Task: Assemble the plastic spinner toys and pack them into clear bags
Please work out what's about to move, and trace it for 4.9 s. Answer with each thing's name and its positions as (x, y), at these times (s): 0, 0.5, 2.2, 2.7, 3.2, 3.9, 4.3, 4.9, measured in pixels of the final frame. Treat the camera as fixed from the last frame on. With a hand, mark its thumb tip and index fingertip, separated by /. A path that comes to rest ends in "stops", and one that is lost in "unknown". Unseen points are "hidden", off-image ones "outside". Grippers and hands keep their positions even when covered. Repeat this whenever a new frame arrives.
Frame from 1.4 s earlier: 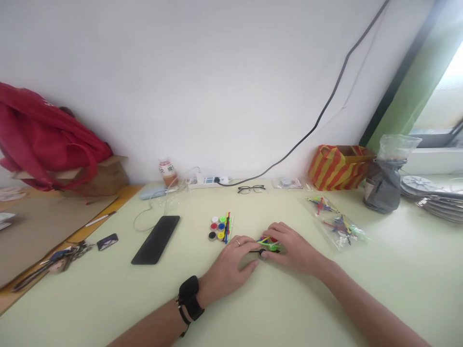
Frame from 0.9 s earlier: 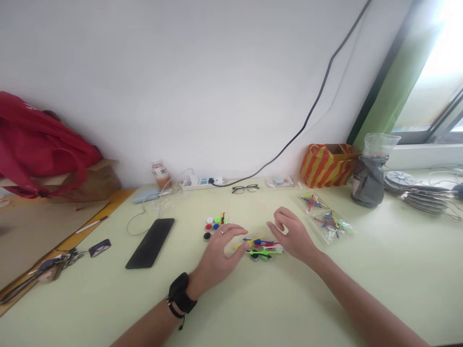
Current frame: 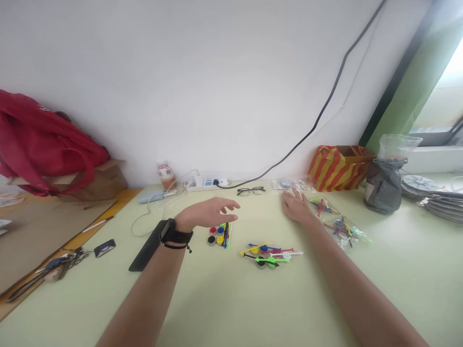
small clear plastic bag: hidden hidden hidden hidden (259, 208) (267, 210) (254, 182) (255, 186)
left hand: (238, 218)/(240, 210) (236, 220)/(237, 212) (234, 173)/(241, 203) (244, 189)/(267, 213) (222, 169)/(239, 185) (250, 190)/(247, 178) (242, 181)/(241, 181) (236, 186)/(234, 183)
right hand: (285, 203)/(281, 198) (280, 203)/(280, 199) (228, 203)/(245, 221) (241, 190)/(258, 244) (264, 203)/(268, 205) (272, 189)/(273, 183) (269, 203)/(262, 172) (275, 179)/(276, 174)

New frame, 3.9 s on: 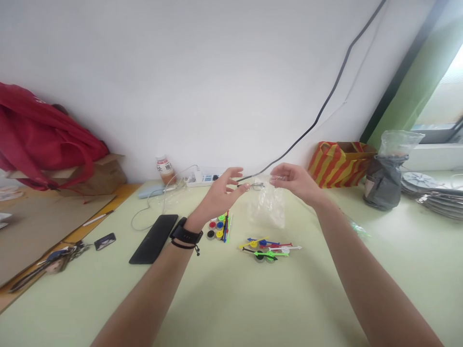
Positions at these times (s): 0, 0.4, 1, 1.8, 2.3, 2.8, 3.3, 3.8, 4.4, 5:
yellow spinner arrow: (253, 245) (253, 245) (253, 245) (253, 245) (253, 245) (253, 245) (253, 245) (252, 248) (263, 221) (256, 184)
blue spinner arrow: (263, 243) (263, 243) (263, 243) (263, 243) (263, 243) (263, 243) (263, 243) (263, 243) (271, 228) (275, 232)
small clear plastic bag: (266, 204) (254, 177) (254, 180) (258, 190) (250, 201) (250, 209) (248, 205) (243, 202) (241, 200) (247, 196)
left hand: (249, 184)/(247, 173) (242, 175)/(240, 176) (235, 179)/(234, 177) (237, 171)/(261, 182) (234, 184)/(267, 195) (256, 229)/(268, 200) (244, 224)/(245, 196) (239, 216)/(239, 196) (234, 212)/(234, 201) (237, 209)/(245, 198)
right hand: (271, 184)/(272, 178) (268, 197)/(261, 167) (274, 174)/(275, 168) (275, 193)/(253, 190) (297, 230)/(252, 221) (273, 231)/(247, 223) (272, 195)/(271, 199) (270, 248)/(268, 243) (268, 213)/(263, 216) (274, 177)/(272, 180)

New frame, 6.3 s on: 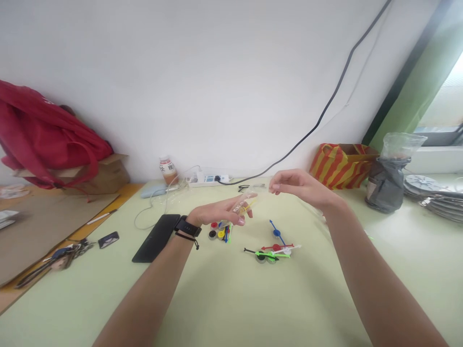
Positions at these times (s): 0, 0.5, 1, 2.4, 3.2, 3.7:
yellow spinner arrow: (245, 206) (238, 204) (232, 206) (246, 207) (237, 203) hidden
blue spinner arrow: (277, 232) (276, 232) (281, 195) (250, 205) (235, 194) (244, 206)
small clear plastic bag: (249, 200) (244, 195) (241, 198) (250, 199) (243, 189) (246, 198)
left hand: (247, 225)/(258, 195) (240, 217)/(249, 191) (239, 222)/(247, 194) (249, 219)/(261, 196) (246, 198)/(241, 195) (254, 217)/(251, 204)
right hand: (274, 187)/(272, 191) (283, 244)/(289, 238) (290, 198)/(284, 200) (264, 183)/(262, 193) (285, 225)/(281, 223) (269, 244)/(265, 243)

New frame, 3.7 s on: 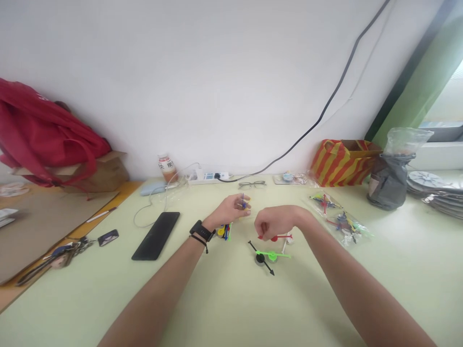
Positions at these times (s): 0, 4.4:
blue spinner arrow: (244, 203) (258, 213)
red spinner arrow: (274, 237) (254, 213)
small clear plastic bag: (246, 196) (256, 206)
left hand: (254, 214)/(251, 202) (225, 191)/(229, 168)
right hand: (269, 241)/(265, 240) (255, 191)/(260, 200)

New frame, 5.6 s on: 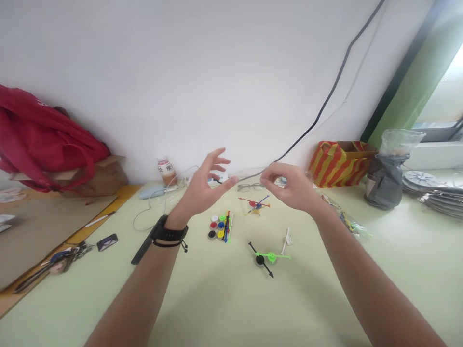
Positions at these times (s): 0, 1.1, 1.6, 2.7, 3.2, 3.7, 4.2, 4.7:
blue spinner arrow: (258, 205) (240, 192) hidden hidden hidden hidden hidden hidden
red spinner arrow: (252, 203) (234, 193) hidden hidden hidden (255, 205) (254, 210) hidden
black spinner arrow: (260, 259) (261, 259) (251, 191) (259, 197) (264, 200) (263, 201) (260, 210) (261, 215)
white spinner arrow: (288, 239) (288, 239) (288, 239) (288, 239) (288, 239) (288, 239) (288, 239) (286, 229)
small clear plastic bag: (255, 198) (235, 181) (246, 194) (253, 196) (254, 196) (256, 197) (258, 202) (260, 205)
left hand: (236, 180)/(227, 150) (244, 201)/(241, 194) (252, 212)/(250, 205) (255, 213)/(254, 205) (256, 215)/(256, 207) (261, 218)/(260, 204) (264, 217)/(263, 211) (265, 226)/(264, 218)
right hand: (266, 182)/(264, 185) (252, 251)/(248, 253) (264, 183)/(261, 181) (265, 189)/(262, 192) (281, 195)/(273, 200) (270, 190)/(261, 193) (284, 186)/(280, 187) (292, 235)/(292, 229)

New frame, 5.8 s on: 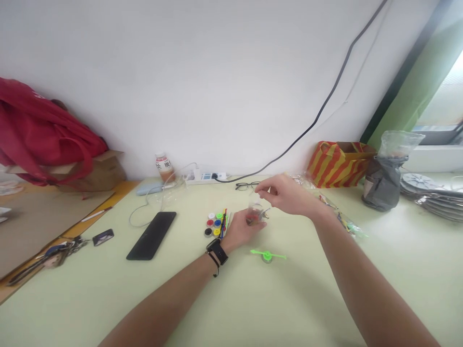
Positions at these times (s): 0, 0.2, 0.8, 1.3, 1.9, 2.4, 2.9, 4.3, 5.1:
green spinner arrow: (267, 255) (267, 255) (267, 255) (267, 255) (267, 255) (270, 261) (266, 181) (252, 204) (251, 215)
left hand: (267, 224)/(263, 220) (266, 221)/(261, 219) (263, 220)/(255, 221) (265, 219)/(260, 207) (263, 220)/(260, 212) (263, 219)/(258, 208) (263, 218)/(259, 211) (259, 207)/(259, 199) (251, 190)/(256, 180)
right hand: (264, 195)/(260, 200) (265, 196)/(258, 197) (262, 192)/(261, 196) (264, 203)/(264, 209) (260, 212)/(266, 214) (267, 258)/(258, 260) (272, 177)/(271, 179) (262, 197)/(259, 200) (262, 196)/(251, 199)

